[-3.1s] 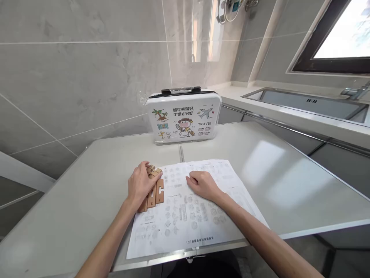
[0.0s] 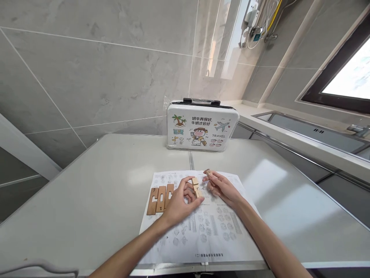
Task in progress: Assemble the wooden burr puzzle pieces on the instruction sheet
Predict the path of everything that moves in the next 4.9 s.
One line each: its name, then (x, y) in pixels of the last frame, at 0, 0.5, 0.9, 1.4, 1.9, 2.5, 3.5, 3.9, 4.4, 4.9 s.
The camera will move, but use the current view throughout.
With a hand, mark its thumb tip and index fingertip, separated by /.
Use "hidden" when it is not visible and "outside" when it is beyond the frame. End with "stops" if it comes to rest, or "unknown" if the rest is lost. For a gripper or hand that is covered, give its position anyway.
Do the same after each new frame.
small light notched wooden block: (196, 188) (197, 189) (197, 190) (199, 193) (201, 195) (199, 193) (192, 185) (193, 185) (194, 187) (196, 191)
small light notched wooden block: (208, 174) (205, 176) (200, 189) (197, 192) (197, 190) (196, 187) (189, 179) (189, 179) (191, 182) (193, 184)
left hand: (203, 198)/(195, 178) (203, 198)/(195, 180) (204, 198)/(196, 182) (208, 203)/(198, 185) (208, 207)/(200, 186) (205, 202)/(196, 183) (199, 191)/(189, 176) (199, 190)/(189, 175) (201, 196)/(191, 178) (194, 186)/(195, 180)
right hand: (210, 174)/(205, 175) (208, 179)/(203, 179) (206, 183)/(206, 190) (202, 189)/(206, 191) (201, 186)/(207, 191) (204, 179)/(206, 188) (198, 192)/(200, 193) (200, 184)/(200, 182) (200, 187)/(201, 183) (200, 188)/(198, 184)

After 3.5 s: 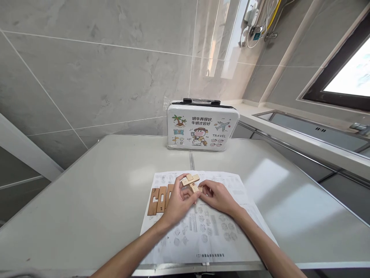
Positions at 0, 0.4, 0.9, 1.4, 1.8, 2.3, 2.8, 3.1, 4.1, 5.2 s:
small light notched wooden block: (193, 185) (194, 185) (195, 187) (196, 191) (199, 192) (198, 189) (202, 192) (204, 188) (231, 171) (229, 171)
small light notched wooden block: hidden (203, 182) (202, 184) (199, 187) (199, 187) (198, 185) (201, 188) (204, 185) (232, 171) (230, 171)
small light notched wooden block: (190, 179) (190, 179) (192, 182) (194, 184) (195, 186) (194, 185) (198, 186) (201, 183) (230, 169) (228, 170)
flat brown wooden piece with C-shaped notch: (153, 202) (153, 202) (153, 202) (153, 202) (153, 202) (153, 202) (153, 202) (153, 202) (153, 202) (159, 194)
flat brown wooden piece with closed slot: (161, 199) (161, 199) (161, 199) (161, 199) (161, 199) (161, 199) (161, 199) (161, 199) (161, 199) (167, 193)
flat brown wooden piece with C-shaped notch: (169, 195) (169, 195) (169, 195) (169, 195) (169, 195) (169, 195) (169, 195) (169, 195) (169, 195) (176, 191)
left hand: (200, 191)/(190, 176) (200, 190)/(190, 175) (202, 196)/(192, 178) (195, 186)/(196, 180) (204, 198)/(198, 181) (203, 196)/(195, 177) (205, 201)/(199, 180) (203, 199)/(199, 178) (198, 188)/(197, 185) (175, 201)/(174, 181)
right hand: (199, 192)/(201, 193) (201, 184)/(201, 182) (201, 187)/(202, 183) (201, 188)/(199, 184) (202, 189)/(199, 184) (208, 178)/(200, 177) (204, 184)/(205, 197) (207, 179)/(209, 192) (229, 169)/(232, 172) (218, 169)/(224, 175)

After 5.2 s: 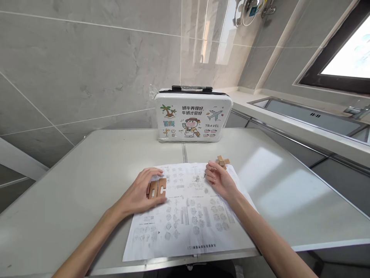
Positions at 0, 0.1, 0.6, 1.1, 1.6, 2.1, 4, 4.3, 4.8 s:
flat brown wooden piece with C-shaped notch: (147, 191) (147, 197) (146, 194) (163, 186) (168, 183) (167, 183) hidden (171, 195) (175, 200)
flat brown wooden piece with closed slot: (153, 191) (152, 195) (152, 192) (168, 184) (175, 182) (174, 181) (162, 197) (165, 196) (168, 198)
flat brown wooden piece with C-shaped notch: (162, 188) (161, 191) (161, 191) (176, 184) (183, 183) (182, 183) (183, 180) stops
left hand: (165, 197)/(163, 176) (162, 211)/(164, 180) (162, 205)/(161, 177) (177, 199)/(177, 171) (175, 201)/(177, 169) (172, 202)/(173, 168) unknown
right hand: (209, 162)/(215, 168) (206, 164)/(211, 170) (194, 173)/(197, 176) (188, 181)/(189, 185) (185, 196)/(183, 185) (185, 195)/(183, 182) (167, 220)/(159, 181) (170, 218)/(162, 181) (175, 222)/(164, 182)

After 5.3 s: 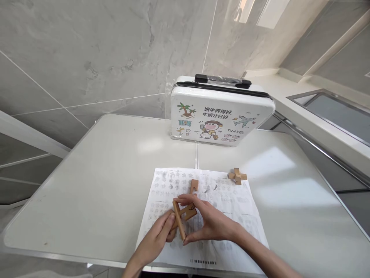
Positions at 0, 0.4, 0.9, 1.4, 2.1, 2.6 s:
flat brown wooden piece with C-shaped notch: (178, 210) (174, 207) (172, 205) (169, 207) (168, 205) (171, 209)
flat brown wooden piece with closed slot: (179, 221) (172, 211) (172, 211) (168, 212) (168, 212) (171, 215)
flat brown wooden piece with C-shaped notch: (194, 188) (193, 195) (199, 198) (184, 214) (185, 213) (188, 216)
right hand: (185, 250)/(177, 198) (192, 204)/(190, 182) (191, 209)/(200, 186) (179, 230)/(187, 204) (181, 228)/(187, 205) (188, 231)/(189, 208)

